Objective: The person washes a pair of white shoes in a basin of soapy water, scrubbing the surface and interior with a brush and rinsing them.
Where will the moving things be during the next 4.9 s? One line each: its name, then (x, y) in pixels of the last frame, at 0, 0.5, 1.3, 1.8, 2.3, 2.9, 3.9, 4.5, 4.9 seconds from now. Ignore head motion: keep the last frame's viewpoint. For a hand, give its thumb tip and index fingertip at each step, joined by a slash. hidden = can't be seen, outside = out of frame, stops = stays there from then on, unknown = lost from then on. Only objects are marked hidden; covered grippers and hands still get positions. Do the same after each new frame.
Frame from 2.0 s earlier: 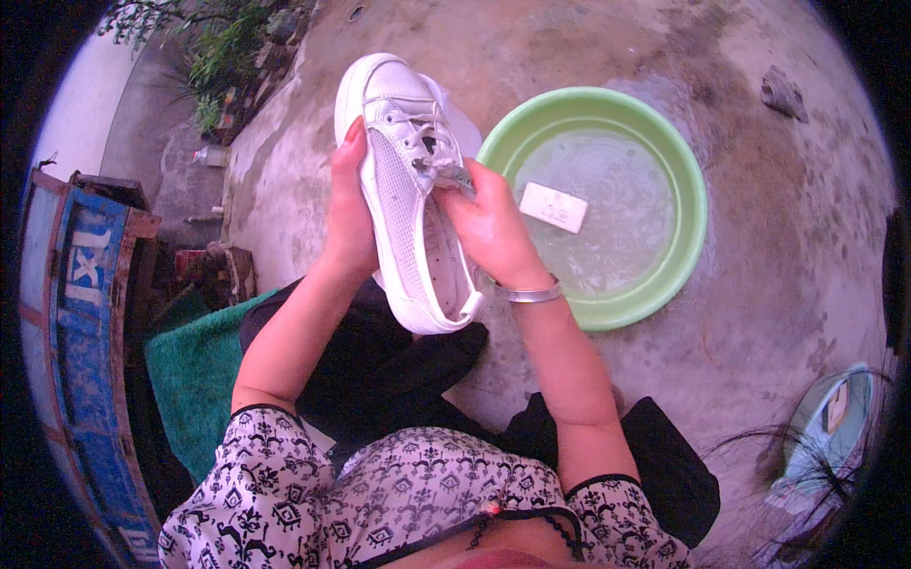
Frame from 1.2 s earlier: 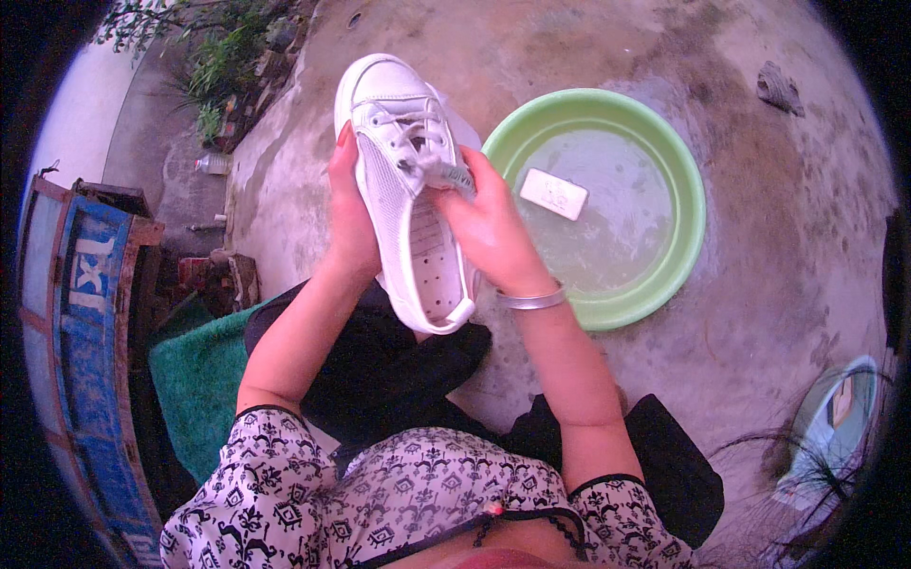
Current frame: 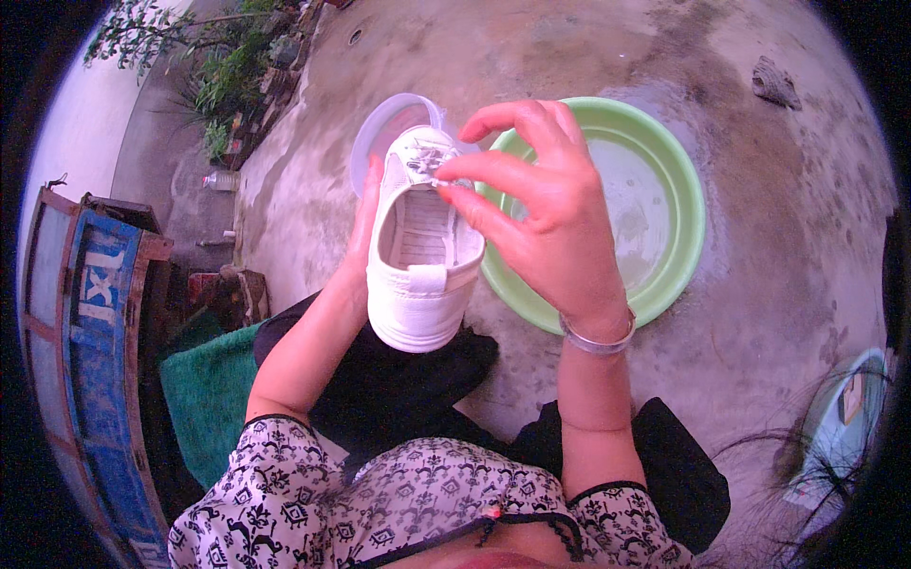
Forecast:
white sneaker: (424, 239) (434, 238) (394, 209) (415, 217) (429, 234) (523, 230) (530, 229) (531, 193) (539, 210)
left hand: (377, 158)/(446, 159) (398, 166)/(439, 169) (355, 157)/(397, 148) (392, 177)/(409, 168) (424, 190)/(435, 198) (401, 285)/(385, 324) (383, 198)/(449, 246) (467, 220)/(485, 192) (466, 211)/(482, 194)
right hand: (461, 209)/(461, 192) (446, 193)/(451, 184) (461, 198)/(449, 185) (454, 185)/(449, 172) (457, 202)/(457, 193) (548, 201)/(545, 204) (551, 198)/(552, 205) (542, 185)/(550, 181) (541, 189)/(553, 186)

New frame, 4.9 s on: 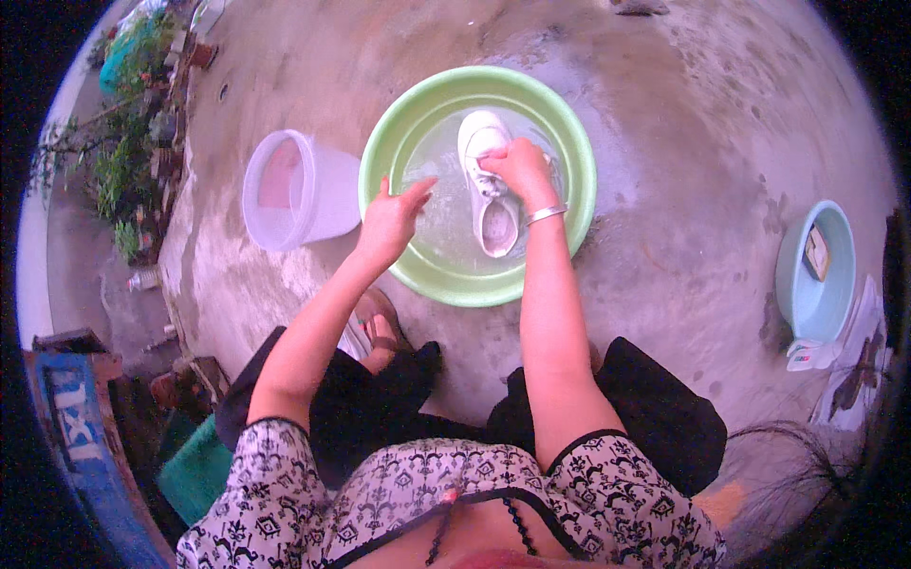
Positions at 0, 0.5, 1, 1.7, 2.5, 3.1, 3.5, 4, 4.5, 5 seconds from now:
white sneaker: (488, 185) (483, 189) (487, 187) (436, 166) (431, 184) (399, 187) (392, 183) (389, 189) (390, 215) (400, 208)
left hand: (423, 207)/(432, 187) (438, 308)/(439, 202) (456, 472)/(484, 309) (434, 192)/(426, 149) (424, 118)/(453, 138) (371, 120)/(412, 133) (355, 112)/(410, 118) (371, 115)/(416, 127) (386, 137)/(424, 151) (398, 128)/(447, 159)
right hand: (485, 166)/(494, 160) (481, 170)/(490, 167) (483, 170)/(485, 166) (446, 161)/(438, 165) (444, 156)/(448, 148) (399, 151)/(413, 148) (405, 141)/(416, 138) (432, 148)/(432, 150) (505, 98)/(508, 95) (453, 132)/(461, 133)

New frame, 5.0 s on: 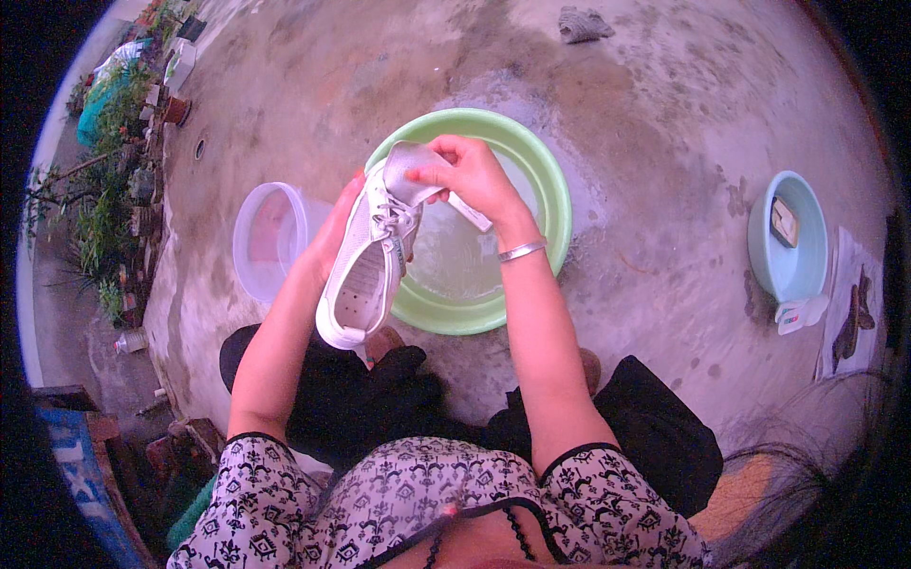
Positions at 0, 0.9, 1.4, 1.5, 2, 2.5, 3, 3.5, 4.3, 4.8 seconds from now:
white sneaker: (373, 249) (450, 243) (454, 240) (467, 239) (465, 233) (520, 246) (518, 221) (490, 207) (484, 206) (473, 208)
white rectangular scrub brush: (471, 212) (471, 212) (489, 198) (488, 188) (412, 195) (401, 215) (411, 179) (432, 246) (402, 260) (374, 210)
left hand: (364, 173)/(413, 198) (452, 220)/(439, 183) (465, 203)/(457, 194) (483, 204)/(475, 194) (456, 188)/(460, 194) (460, 216)/(466, 219) (455, 201)/(463, 200) (442, 192)/(455, 189) (436, 188)/(447, 189) (438, 205)/(428, 173)
right hand: (415, 171)/(423, 172) (461, 202)/(459, 201) (496, 238)/(525, 191) (498, 225)/(528, 185) (454, 217)/(481, 190) (434, 245)/(448, 216) (443, 205)/(454, 176) (469, 280)/(473, 247) (448, 287)/(458, 251) (499, 226)/(511, 209)

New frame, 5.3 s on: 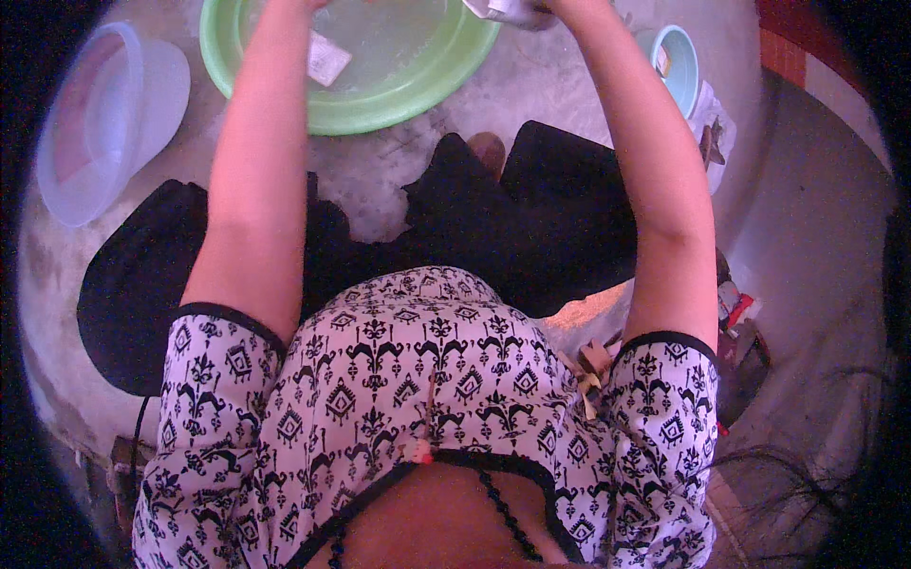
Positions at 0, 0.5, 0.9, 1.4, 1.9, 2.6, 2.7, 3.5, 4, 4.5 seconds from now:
white sneaker: (505, 10) outside outside outside outside (491, 11) (498, 9) outside outside outside

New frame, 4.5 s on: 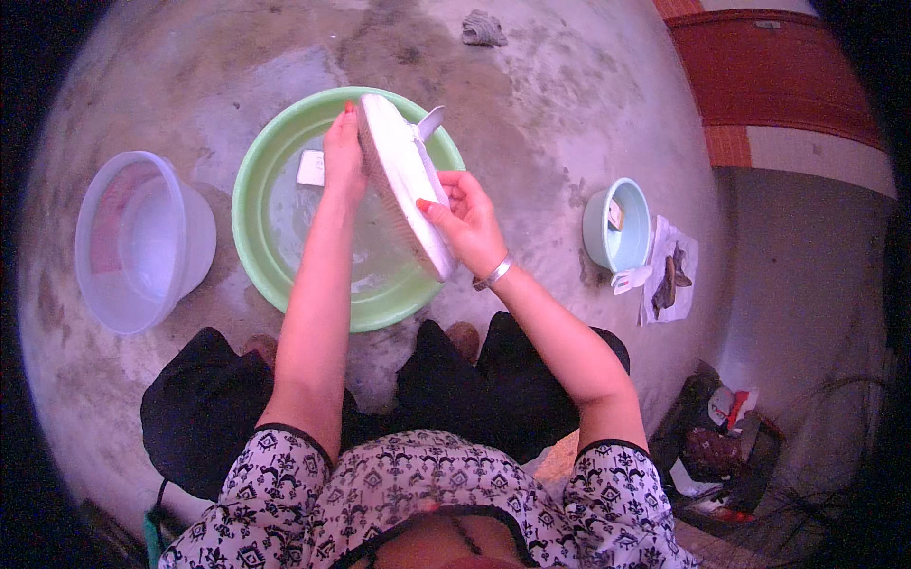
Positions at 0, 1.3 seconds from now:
white sneaker: (406, 185) (387, 130)
left hand: (350, 112)/(368, 107) (434, 144)/(476, 87)
right hand: (424, 207)/(432, 180) (448, 209)/(492, 139)

